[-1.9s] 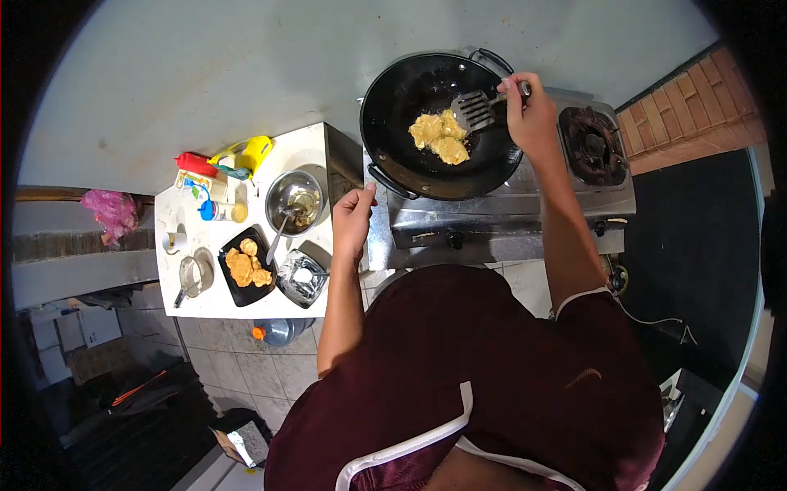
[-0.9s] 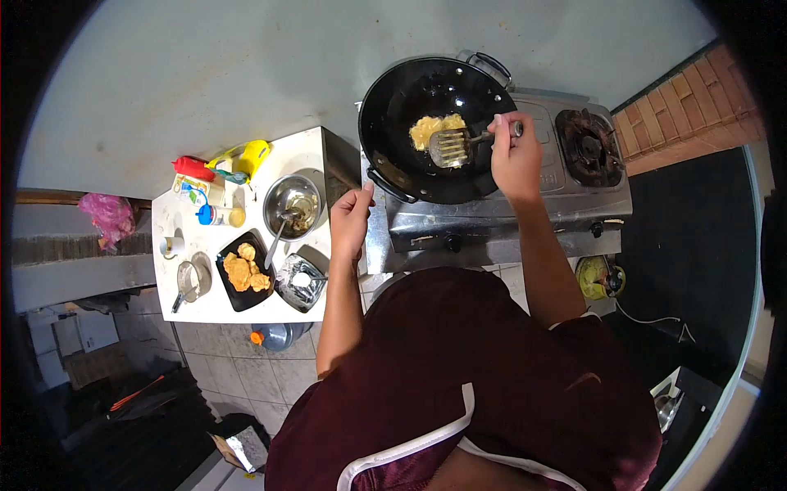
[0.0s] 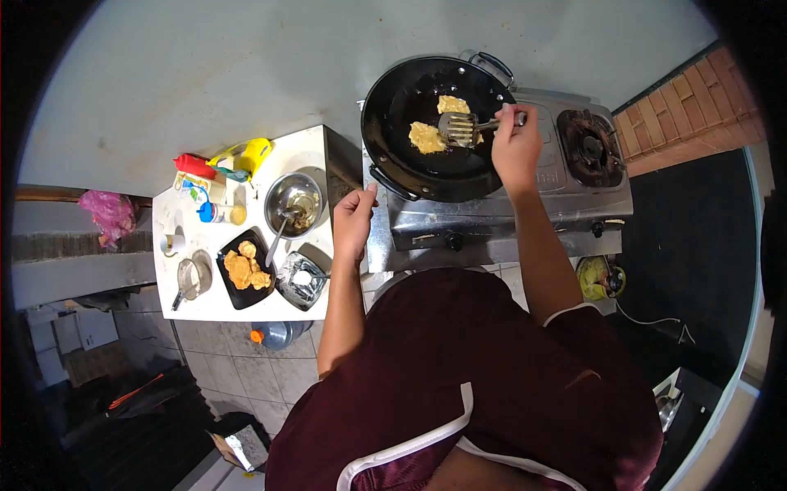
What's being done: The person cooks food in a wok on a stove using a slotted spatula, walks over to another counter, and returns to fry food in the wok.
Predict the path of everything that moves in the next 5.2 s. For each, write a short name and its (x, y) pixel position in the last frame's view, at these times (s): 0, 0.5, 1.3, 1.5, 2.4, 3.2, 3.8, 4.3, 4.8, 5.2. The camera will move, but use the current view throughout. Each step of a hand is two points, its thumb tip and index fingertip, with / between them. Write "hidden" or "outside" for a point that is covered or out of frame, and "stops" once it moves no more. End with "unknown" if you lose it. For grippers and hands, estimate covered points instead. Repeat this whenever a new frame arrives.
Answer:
slotted metal spatula: (475, 126) (468, 130) (473, 126) (472, 130) (471, 118) (476, 114) (485, 102) (473, 117) (481, 107) (490, 111)
small golden fritter: (453, 106) (450, 109) (447, 106) (439, 115) (434, 120) (431, 129) (435, 116) (429, 129) (435, 107) (451, 118)
golden fritter: (427, 137) (413, 140) (430, 143) (423, 150) (429, 147) (418, 151) (424, 144) (413, 150) (428, 147) (428, 147)
golden fritter: (469, 137) (465, 140) (467, 138) (458, 146) (462, 145) (452, 151) (452, 142) (445, 154) (452, 143) (452, 143)
left hand: (373, 185)/(376, 209) (370, 182)/(374, 206) (369, 181)/(372, 204) (370, 180)/(373, 204) (353, 179)/(366, 204) (355, 182)/(367, 208) stops
right hand: (506, 109)/(508, 111) (508, 103)/(511, 107) (509, 98)/(512, 102) (513, 99)/(513, 103) (518, 99)/(519, 101) (505, 73)/(509, 78) (514, 57)/(519, 62) (505, 69)/(506, 76) (528, 73)/(528, 81) (518, 51)/(527, 55)

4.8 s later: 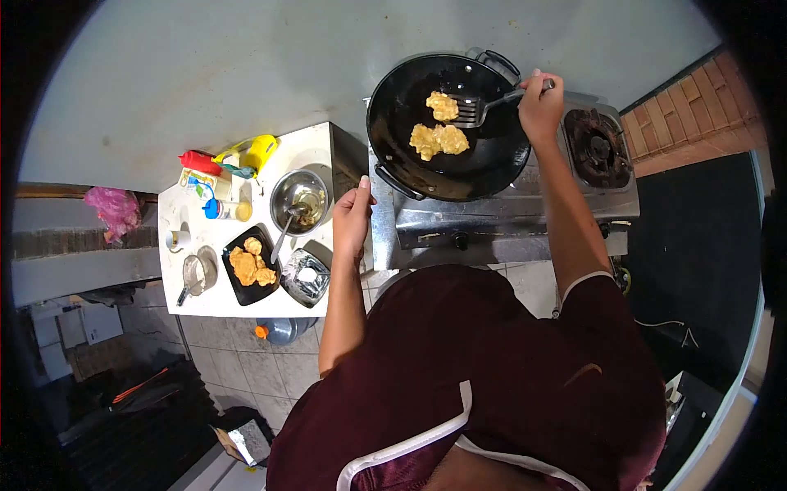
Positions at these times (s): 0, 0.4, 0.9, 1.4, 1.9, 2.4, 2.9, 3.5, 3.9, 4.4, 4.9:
slotted metal spatula: (488, 106) (497, 110) (490, 104) (484, 86) (473, 99) (498, 114) (505, 134) (494, 124) (494, 124) (502, 162) (501, 165)
small golden fritter: (441, 106) (456, 118) (455, 107) (434, 112) (447, 121) stops
golden fritter: (451, 140) (451, 140) (451, 140) (451, 140) (451, 140) (451, 140) (478, 141) (470, 144) (471, 141) stops
right hand: (535, 73)/(535, 80) (525, 50)/(534, 53) (520, 29)/(526, 53) (516, 22)/(522, 41) (496, 60)/(497, 65) (531, 97)/(528, 99) (527, 115)/(532, 116) (513, 130)/(513, 124) (533, 150)/(528, 143) (542, 198)/(547, 191) (548, 203)/(550, 198)

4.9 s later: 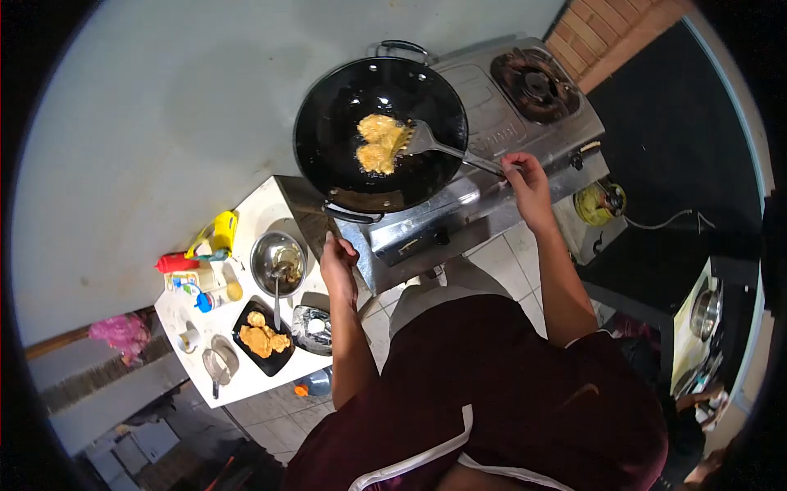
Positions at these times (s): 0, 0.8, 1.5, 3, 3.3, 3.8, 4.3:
slotted metal spatula: (443, 149) (462, 156) stops
left hand: (326, 234)/(345, 251) (523, 256)/(516, 261) (620, 196)/(614, 207) (675, 230)/(675, 222) (677, 236)/(681, 219) (693, 250)/(697, 240) (699, 259)/(701, 251)
right hand: (506, 165)/(506, 159) (650, 213)/(643, 206) (698, 262)/(694, 255) (711, 318)/(711, 310) (709, 318)/(708, 314) (711, 334)/(711, 335) (707, 347)/(707, 350)

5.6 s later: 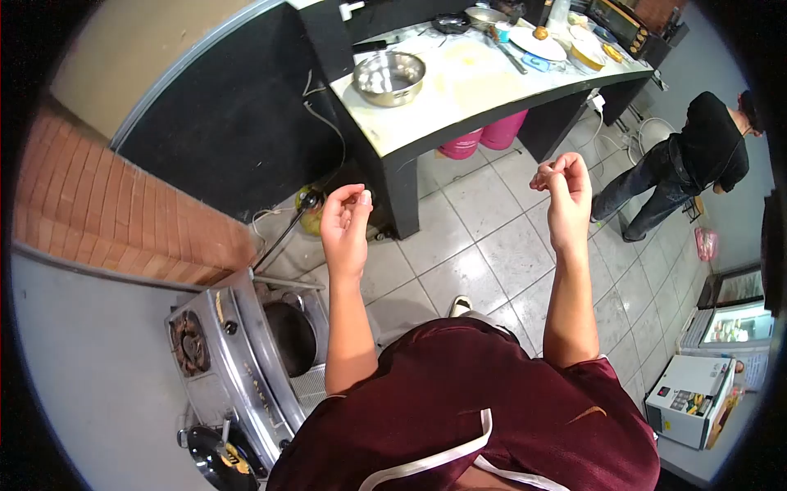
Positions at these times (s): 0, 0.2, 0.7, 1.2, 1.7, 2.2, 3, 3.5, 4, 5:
left hand: (366, 196)/(360, 187) (433, 155)/(429, 149) (458, 85)/(457, 84) (455, 40)/(453, 39) (486, 23)/(484, 23) (503, 21)/(501, 23) (487, 23)/(485, 25) (491, 33)/(490, 34) (510, 37)/(507, 38) (528, 116)/(523, 114)
right hand: (543, 167)/(553, 171) (587, 147)/(596, 151) (579, 96)/(587, 100) (541, 41)/(544, 41) (551, 25)/(555, 25) (557, 27)/(558, 25) (547, 21)/(550, 20) (566, 40)/(568, 40) (585, 50)/(588, 51) (592, 78)/(598, 78)

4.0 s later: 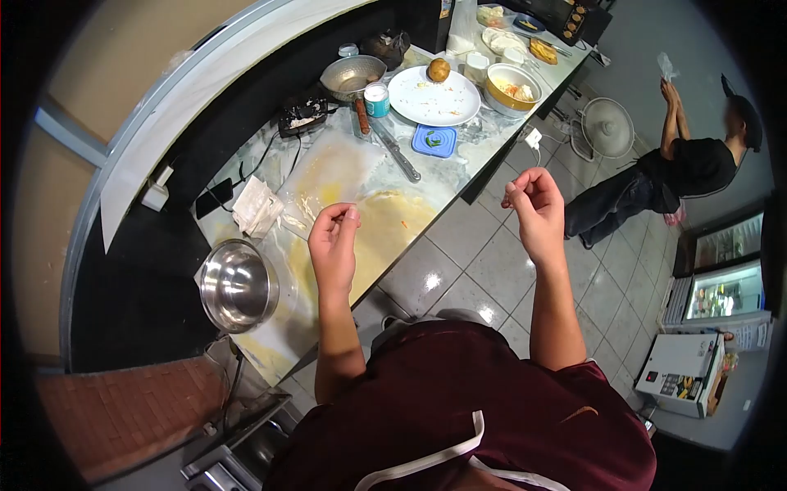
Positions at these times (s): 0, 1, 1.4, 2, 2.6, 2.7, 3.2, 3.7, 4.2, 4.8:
left hand: (354, 213)/(354, 208) (387, 436)/(381, 430) outside outside outside outside outside outside outside outside
right hand: (510, 186)/(517, 186) (507, 336)/(520, 332) outside outside outside outside outside outside outside outside

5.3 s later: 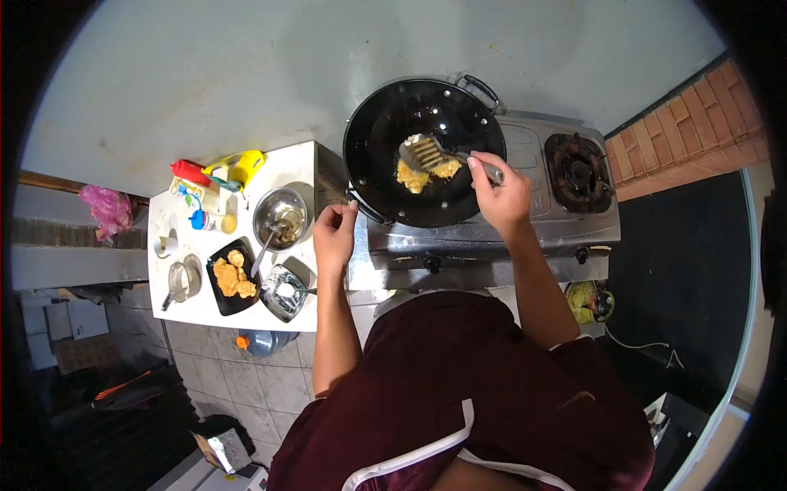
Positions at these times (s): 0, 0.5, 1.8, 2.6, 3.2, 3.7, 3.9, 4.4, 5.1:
slotted metal spatula: (445, 155) (446, 153) (460, 123) (458, 130) (443, 128) (428, 126) (435, 119) (433, 127) (462, 123)
small golden fritter: (417, 145) (417, 145) (417, 145) (408, 152) (406, 153) (398, 165) (401, 163) (397, 153) (431, 151)
right hand: (476, 161)/(479, 157) (475, 159)/(479, 157) (482, 127)/(485, 125) (490, 91)/(499, 109) (456, 89)/(467, 98) (453, 77)/(463, 90) (455, 84)/(466, 98) (456, 107)/(464, 116) (476, 108)/(483, 117)

